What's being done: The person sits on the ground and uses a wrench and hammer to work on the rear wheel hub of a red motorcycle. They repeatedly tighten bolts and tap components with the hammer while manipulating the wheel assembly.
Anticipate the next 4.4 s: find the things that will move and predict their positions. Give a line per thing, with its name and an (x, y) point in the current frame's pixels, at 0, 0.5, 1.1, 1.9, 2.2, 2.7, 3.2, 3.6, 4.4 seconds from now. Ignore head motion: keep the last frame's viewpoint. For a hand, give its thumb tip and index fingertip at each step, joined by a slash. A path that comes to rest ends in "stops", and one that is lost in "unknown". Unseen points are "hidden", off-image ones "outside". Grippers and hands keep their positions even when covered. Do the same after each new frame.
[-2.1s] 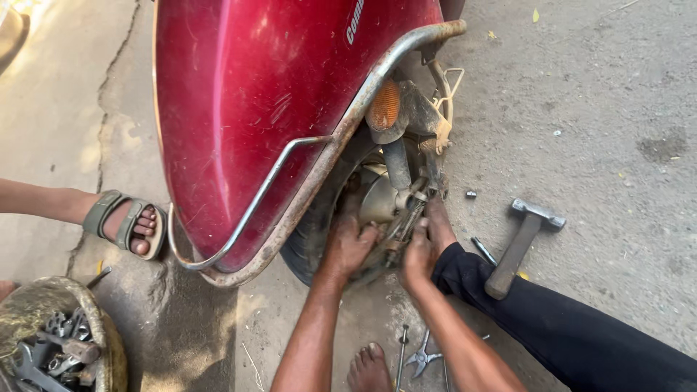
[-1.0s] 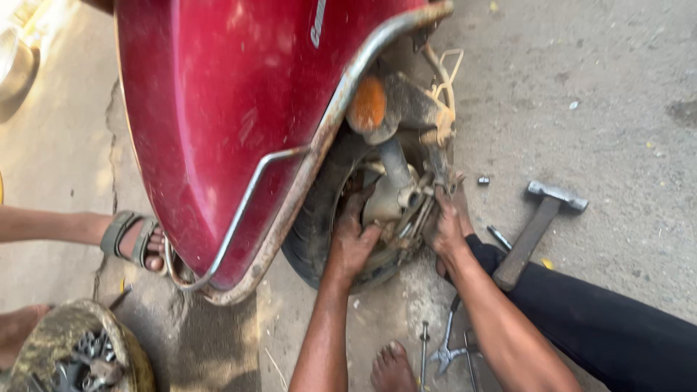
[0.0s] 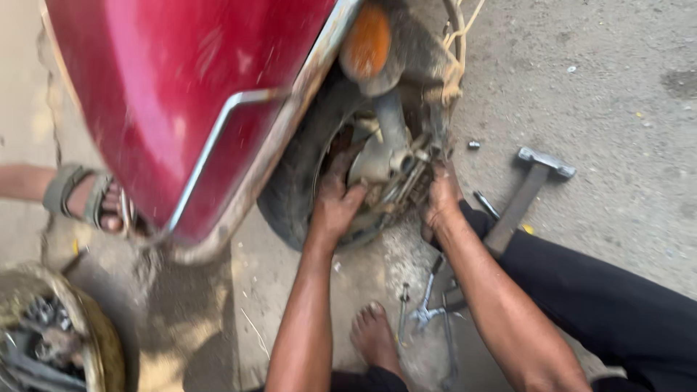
silver offset ring wrench: (450, 343) (450, 343) (450, 343) (414, 288) (410, 270) (419, 262) (409, 294) (407, 317) (419, 255)
left hand: (362, 186)/(353, 152) (370, 220)/(365, 217) (370, 209)/(370, 202) (378, 217)/(385, 209) (372, 224)/(377, 215) (381, 226)/(380, 214) (358, 230)/(377, 218) (396, 252)/(408, 254) (386, 222)/(386, 209)
right hand: (437, 160)/(419, 162) (422, 264)/(422, 257) (439, 316)/(455, 307) (393, 276)/(396, 265) (391, 257)/(390, 247) (391, 247)/(390, 232) (388, 277)/(389, 274) (417, 351)/(401, 335) (436, 261)/(421, 245)

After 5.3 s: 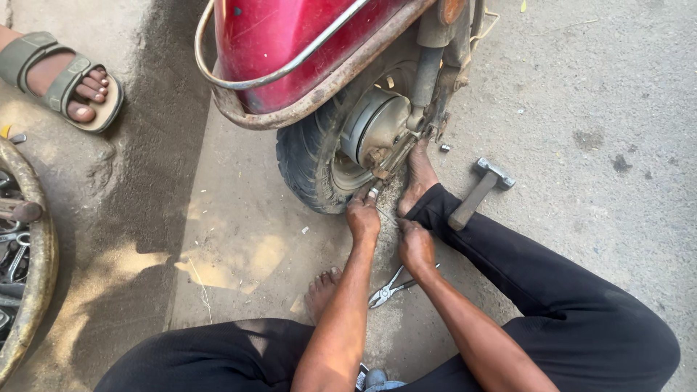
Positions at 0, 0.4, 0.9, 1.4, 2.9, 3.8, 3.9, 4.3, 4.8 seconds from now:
silver offset ring wrench: (402, 226) (403, 225) (407, 239) (408, 237) (416, 225) (358, 169) (359, 160) (356, 186) (383, 260)
metal pliers with dark grips: (390, 290) (390, 290) (390, 290) (394, 300) (431, 161) (421, 164) (422, 163) (423, 168) (426, 170)
left hand: (370, 193)/(371, 181) (372, 190)/(369, 183) (377, 199)/(382, 202) (385, 202)/(388, 202) (391, 195)/(397, 195) (363, 187)/(361, 185) (359, 189)/(371, 189) (350, 187)/(365, 184) (380, 250)/(383, 257)
right hand: (405, 228)/(399, 218) (401, 229)/(401, 221) (411, 234)/(403, 224) (414, 302)/(408, 292) (451, 186)/(462, 174) (430, 190)/(443, 183) stops

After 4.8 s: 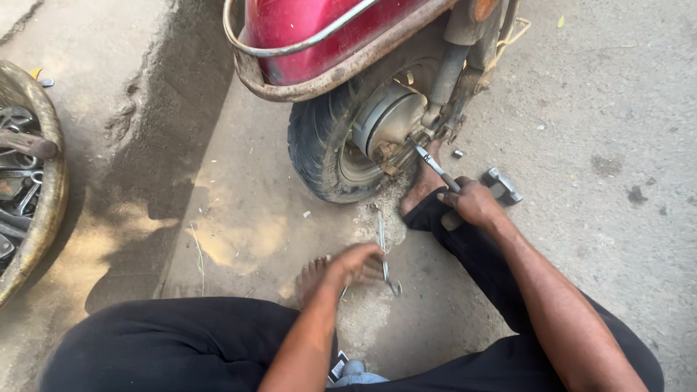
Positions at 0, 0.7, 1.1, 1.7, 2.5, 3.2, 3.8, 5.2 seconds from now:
silver offset ring wrench: (383, 256) (375, 240) (383, 227) (394, 225) (342, 183) (362, 242) (388, 236) (376, 236)
left hand: (381, 245)/(384, 253) (363, 217)/(376, 223) (364, 206)/(379, 218) (366, 200)/(383, 211) (355, 183)/(362, 180) (368, 218)/(365, 214) (383, 226)/(385, 221) (384, 224)/(376, 223)

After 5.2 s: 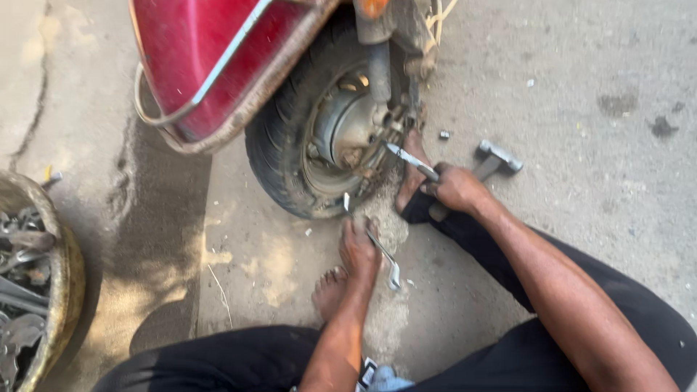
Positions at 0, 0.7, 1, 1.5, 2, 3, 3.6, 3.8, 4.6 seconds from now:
silver offset ring wrench: (372, 240) (398, 230) (397, 229) (398, 223) (394, 220) (388, 236) (394, 230) (390, 224) (398, 227)
left hand: (378, 226)/(370, 227) (394, 229)/(381, 220) (394, 227)/(388, 218) (389, 224)/(388, 215) (350, 192)/(371, 197) (349, 196)/(367, 200) (356, 189)/(376, 195) (354, 189)/(373, 188) (351, 188)/(374, 195)

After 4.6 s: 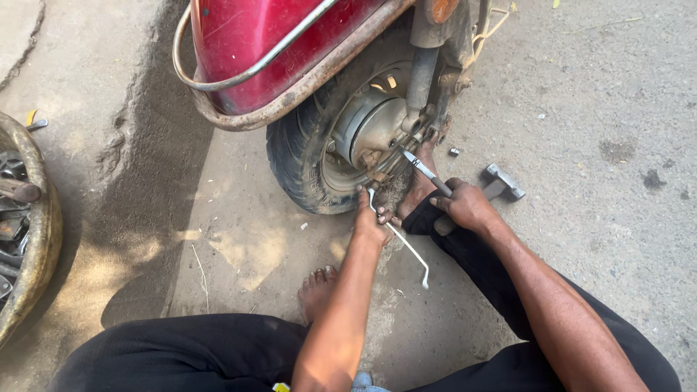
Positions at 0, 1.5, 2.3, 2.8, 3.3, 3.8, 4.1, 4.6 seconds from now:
silver offset ring wrench: (399, 235) (380, 247) (398, 241) (330, 196) (379, 246) (392, 246) stops
left hand: (357, 188)/(380, 199) (378, 223)/(376, 217) (386, 223)/(383, 220) (353, 191)/(358, 207) (383, 222)/(373, 221) (387, 223)/(380, 220) (391, 227)/(380, 224) (390, 227)/(377, 226)

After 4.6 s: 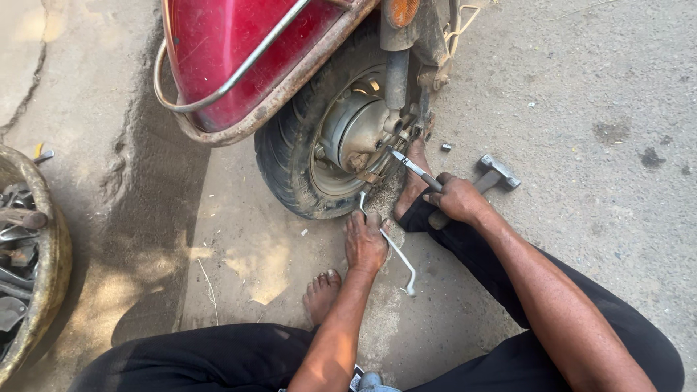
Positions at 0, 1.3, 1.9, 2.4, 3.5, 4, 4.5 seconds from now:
silver offset ring wrench: (389, 241) (395, 227) (393, 229) (396, 239) (320, 203) (319, 216) (321, 209)
metal pliers with dark grips: (420, 172) (423, 173) (419, 174) (419, 174) (438, 197) (562, 199) (562, 199)
left hand: (387, 222)/(374, 223) (383, 229)/(382, 217) (353, 195)/(368, 198) (355, 200)/(366, 204) (338, 196)/(343, 213) (321, 199)/(328, 208) (314, 193)/(328, 197)
right hand: (425, 196)/(437, 188) (427, 199)/(438, 189) (427, 199)/(438, 189) (428, 199)/(437, 191) (464, 214)/(461, 205) (479, 187)/(480, 210) (478, 196)/(479, 193)

